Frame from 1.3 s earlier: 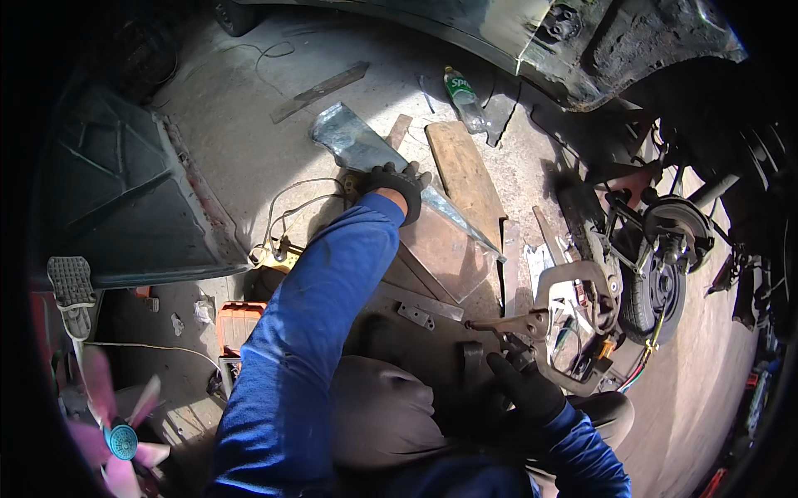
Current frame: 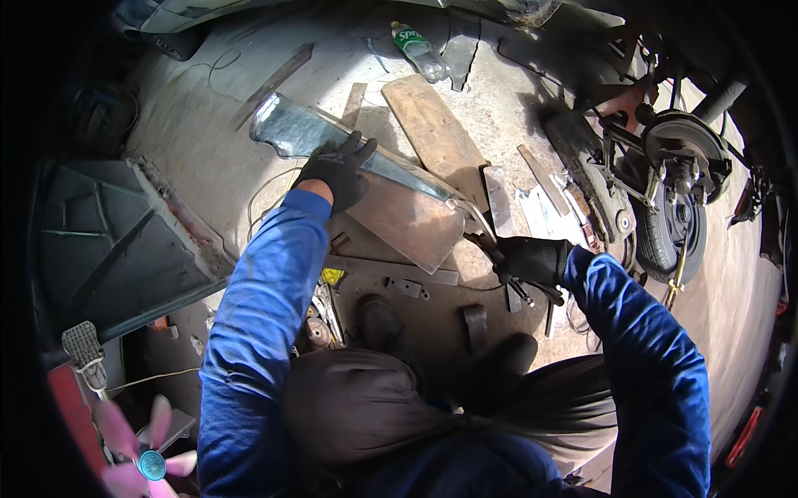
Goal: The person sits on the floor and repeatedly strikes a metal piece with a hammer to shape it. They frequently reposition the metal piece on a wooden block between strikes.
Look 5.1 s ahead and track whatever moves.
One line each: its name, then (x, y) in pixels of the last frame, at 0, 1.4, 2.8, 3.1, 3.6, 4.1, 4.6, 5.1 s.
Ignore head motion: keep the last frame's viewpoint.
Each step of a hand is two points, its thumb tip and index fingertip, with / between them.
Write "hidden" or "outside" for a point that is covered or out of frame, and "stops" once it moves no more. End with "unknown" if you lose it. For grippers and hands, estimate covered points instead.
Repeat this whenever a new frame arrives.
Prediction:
shiny tapered sheet metal piece: (349, 149) (347, 146) (357, 151) (352, 151) (353, 151) (362, 151) stops
locking C-clamp pliers: (489, 243) (498, 309) (503, 288) (489, 316) (347, 283) (303, 182) (304, 212) (305, 242)
left hand: (357, 178)/(371, 141) (355, 176)/(375, 137) (335, 166)/(352, 135) (319, 155)/(337, 143) (320, 136)/(342, 130) (331, 133)/(351, 131) (343, 135)/(356, 131) (347, 139)/(356, 131)
right hand: (497, 281)/(499, 270) (502, 347)/(496, 333) (505, 310)/(504, 282) (495, 340)/(485, 313) (338, 302)/(330, 281) (281, 214)/(275, 209) (281, 186)/(252, 188) (299, 259)/(299, 233)

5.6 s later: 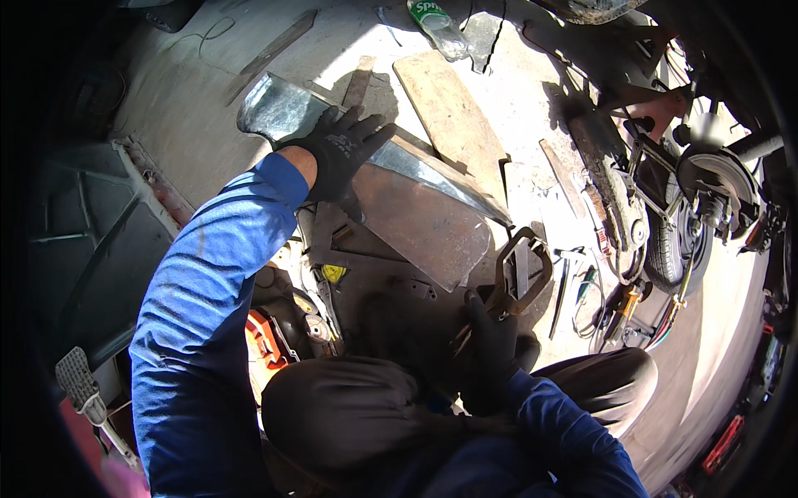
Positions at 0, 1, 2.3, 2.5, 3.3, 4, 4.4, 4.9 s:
shiny tapered sheet metal piece: (369, 149) (448, 230) (409, 230) (412, 225) (421, 225) (421, 221) (409, 230) (403, 228)
locking C-clamp pliers: (509, 293) (590, 257) (400, 342) (390, 348) (388, 298) (382, 294) (376, 291) (371, 297)
rusty steel plate: (421, 227) (487, 256) (485, 243) (484, 241) (492, 243) (488, 241) stops
left hand: (352, 217)/(390, 126) (462, 247)/(450, 201) (432, 222)/(428, 194) (431, 217)/(427, 191) (428, 219)/(417, 189) (404, 191)/(400, 194) (401, 214)/(396, 197) (368, 359)/(373, 331)
right hand: (473, 296)/(473, 291) (579, 254)/(571, 252) (408, 394)/(392, 380) (391, 385)/(377, 370) (368, 328)/(364, 320) (358, 298)/(372, 305) (355, 295)/(373, 303) (344, 300)/(363, 307)

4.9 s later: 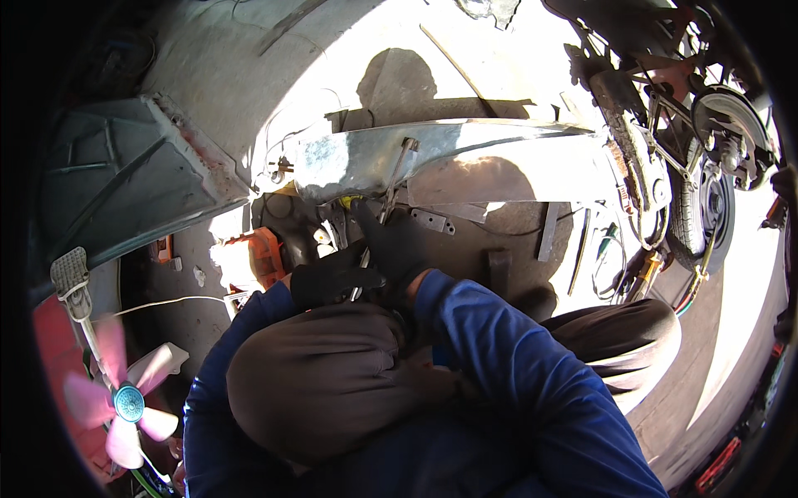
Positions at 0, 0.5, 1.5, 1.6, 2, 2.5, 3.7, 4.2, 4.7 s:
shiny tapered sheet metal piece: (421, 146) (414, 146) (425, 150) (423, 149) (426, 146) (429, 123) (442, 121) (461, 85) (449, 52)
locking C-clamp pliers: (384, 214) (388, 220) (383, 210) (381, 210) (380, 208) (366, 158) (363, 152) (361, 64) (364, 33)
rusty steel plate: (501, 177) (488, 181) (484, 187) (481, 190) (502, 182) (487, 188) (486, 191) (458, 154) (461, 153)
left hand: (374, 277)/(383, 253) (376, 271)/(385, 257) (387, 259)/(382, 253) (386, 257)/(380, 249) (380, 254)/(378, 251) (357, 197)/(342, 202) (344, 197)/(349, 188) (343, 83)/(322, 79) (474, 64)/(449, 41)
right hand: (356, 212)/(376, 228) (448, 136)/(449, 134) (432, 138)/(430, 127) (428, 137)/(429, 127) (555, 119)/(571, 130) (567, 161)/(573, 179) (584, 173)/(573, 176) (548, 190)/(536, 190) (521, 157)/(503, 166)

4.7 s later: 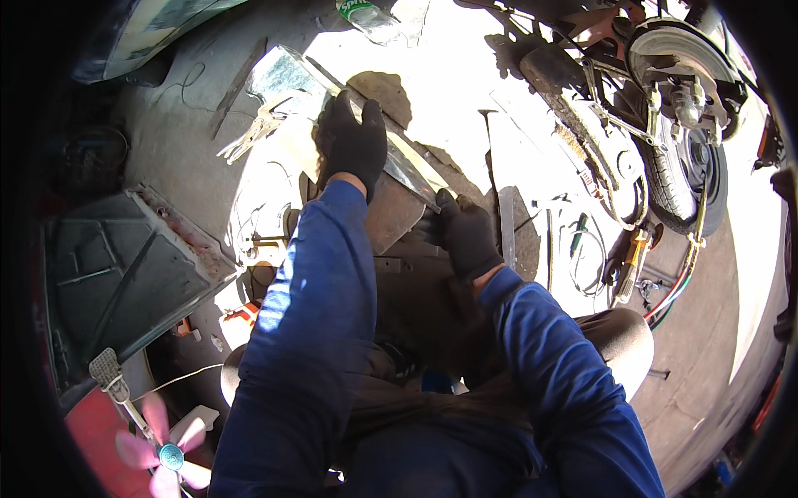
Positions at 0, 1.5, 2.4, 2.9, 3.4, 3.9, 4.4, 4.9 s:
locking C-clamp pliers: (257, 129) (267, 99) (265, 99) (268, 98) (269, 96) (274, 89) (266, 89) (273, 87)
rusty steel plate: (380, 205) (312, 164) (307, 149) (307, 145) (297, 152) (305, 145) (290, 153) (294, 149)
long flat steel bar: (503, 187) (501, 188) (500, 220) (569, 194) (461, 252) (497, 245) (423, 281) (381, 273)
left hand: (369, 112)/(343, 96) (365, 130)/(344, 102) (381, 119)/(356, 94) (381, 118)/(356, 93) (353, 123)/(332, 104) (368, 126)/(351, 100) (350, 125)/(329, 102) (352, 127)/(329, 100)
right hand: (440, 190)/(430, 202) (494, 220)/(521, 209) (472, 258)/(481, 224) (535, 260)/(552, 214) (451, 304)/(457, 260) (478, 294)/(483, 266) (425, 323)/(417, 308) (414, 288)/(419, 263)

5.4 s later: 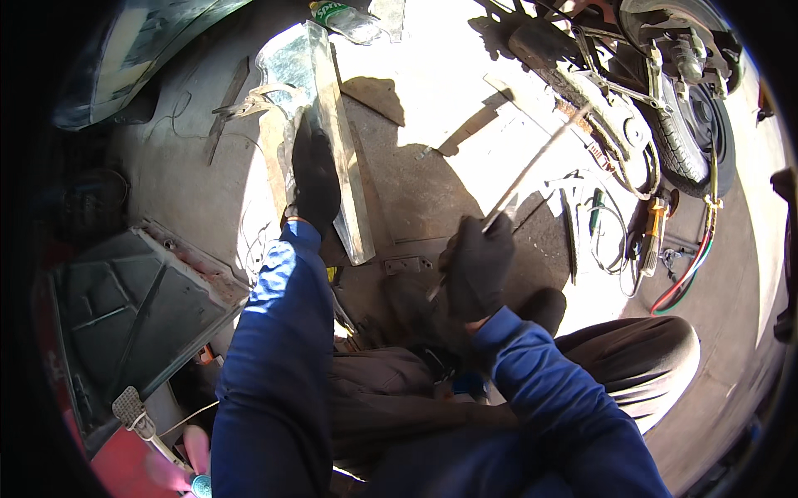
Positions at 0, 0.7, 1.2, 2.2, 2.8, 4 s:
shiny tapered sheet metal piece: (320, 124) (313, 133) (320, 125) (316, 107) (328, 104) (296, 114)
locking C-clamp pliers: (252, 103) (235, 124) (242, 111) (246, 140) (269, 134) (277, 203)
rusty steel plate: (281, 162) (256, 208) (279, 239) (330, 174) (324, 175) (316, 268)
long flat steel bar: (514, 187) (524, 212) (464, 286) stops
left hand: (319, 134)/(310, 117) (335, 149)/(316, 122) (306, 219)/(291, 198) (300, 199)/(288, 187) (249, 168)/(244, 164) (273, 246)/(263, 245)
right hand: (471, 223)/(477, 201) (526, 246)/(548, 214) (357, 253)/(384, 199) (443, 176)/(443, 153) (446, 175)/(451, 163) (480, 118)/(473, 97)

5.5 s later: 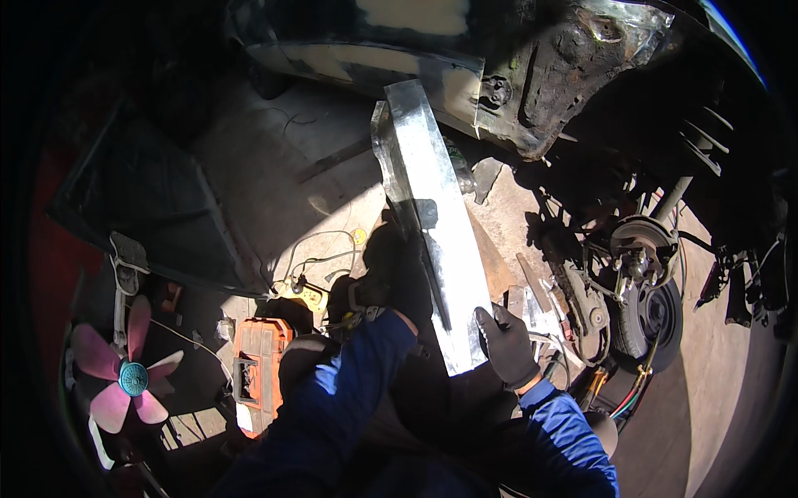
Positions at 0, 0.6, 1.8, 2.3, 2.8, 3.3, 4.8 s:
shiny tapered sheet metal piece: (433, 218) (419, 223) (366, 237) (365, 236) (347, 228) (353, 225) (416, 253)
left hand: (413, 234)/(430, 232) (395, 232)/(418, 226) (383, 220)/(420, 211) (376, 235)/(410, 226) (387, 233)/(413, 227) (371, 247)/(396, 238) (396, 231)/(395, 235)
right hand: (478, 314)/(480, 306) (467, 306)/(474, 329) (446, 343)/(482, 290) (430, 353)/(447, 308) (447, 352)/(443, 313) (435, 353)/(431, 324) (472, 311)/(475, 309)

